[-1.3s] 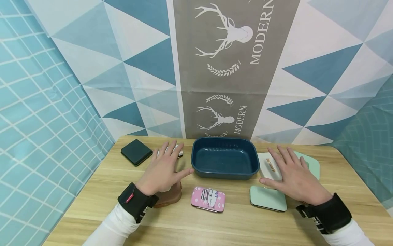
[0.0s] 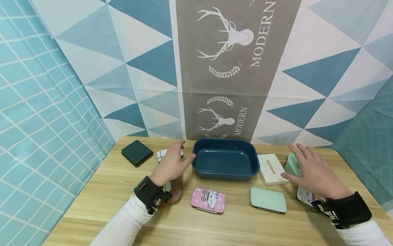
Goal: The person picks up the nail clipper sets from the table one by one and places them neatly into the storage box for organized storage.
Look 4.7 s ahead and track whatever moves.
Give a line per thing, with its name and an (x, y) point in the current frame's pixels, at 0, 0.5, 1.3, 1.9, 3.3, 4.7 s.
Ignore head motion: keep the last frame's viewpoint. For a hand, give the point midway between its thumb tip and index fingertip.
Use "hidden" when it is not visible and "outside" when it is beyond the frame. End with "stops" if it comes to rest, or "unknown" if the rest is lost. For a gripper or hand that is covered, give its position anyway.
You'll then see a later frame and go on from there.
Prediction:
mint green square case with round logo: (298, 167) (298, 167) (300, 166) (299, 166) (299, 158) (274, 148)
left hand: (185, 148) (186, 152) (190, 155) stops
right hand: (285, 160) (293, 161) (294, 167) (294, 168) (295, 159) (268, 149)

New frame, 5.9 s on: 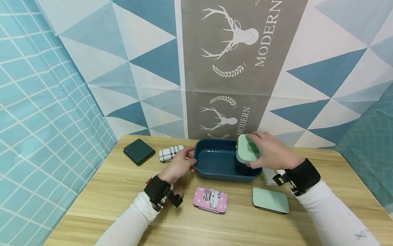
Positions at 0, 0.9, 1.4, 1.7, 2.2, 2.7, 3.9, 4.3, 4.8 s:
mint green square case with round logo: (251, 150) (243, 156) (241, 158) (241, 159) (241, 160) stops
right hand: (244, 150) (234, 156) (233, 158) (233, 159) (232, 160) stops

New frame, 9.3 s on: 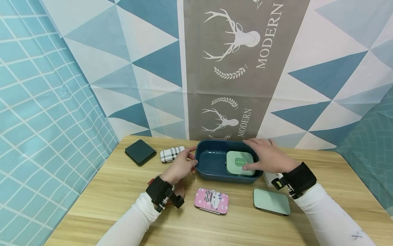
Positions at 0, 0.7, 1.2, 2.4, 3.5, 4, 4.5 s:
right hand: (241, 155) (250, 147) (262, 146) (270, 166) (268, 173) stops

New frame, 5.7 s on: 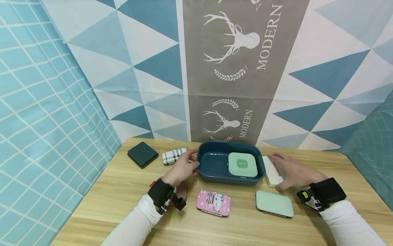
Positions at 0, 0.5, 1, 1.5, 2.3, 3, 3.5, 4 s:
white manicure box with orange lettering: (275, 171) (277, 169) (280, 164) (281, 158) (270, 152) (254, 149) (244, 149) (234, 152)
right hand: (269, 172) (272, 170) (277, 165) (276, 159) (265, 153) (249, 150) (239, 150) (229, 152)

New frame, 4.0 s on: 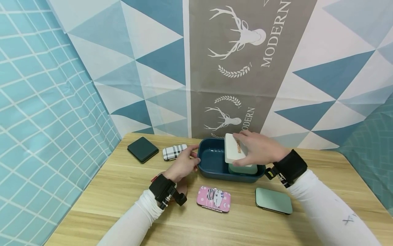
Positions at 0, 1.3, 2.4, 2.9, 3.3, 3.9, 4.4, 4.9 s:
white manicure box with orange lettering: (236, 149) (221, 154) (216, 155) (213, 157) stops
right hand: (231, 149) (213, 154) (208, 155) (208, 158) stops

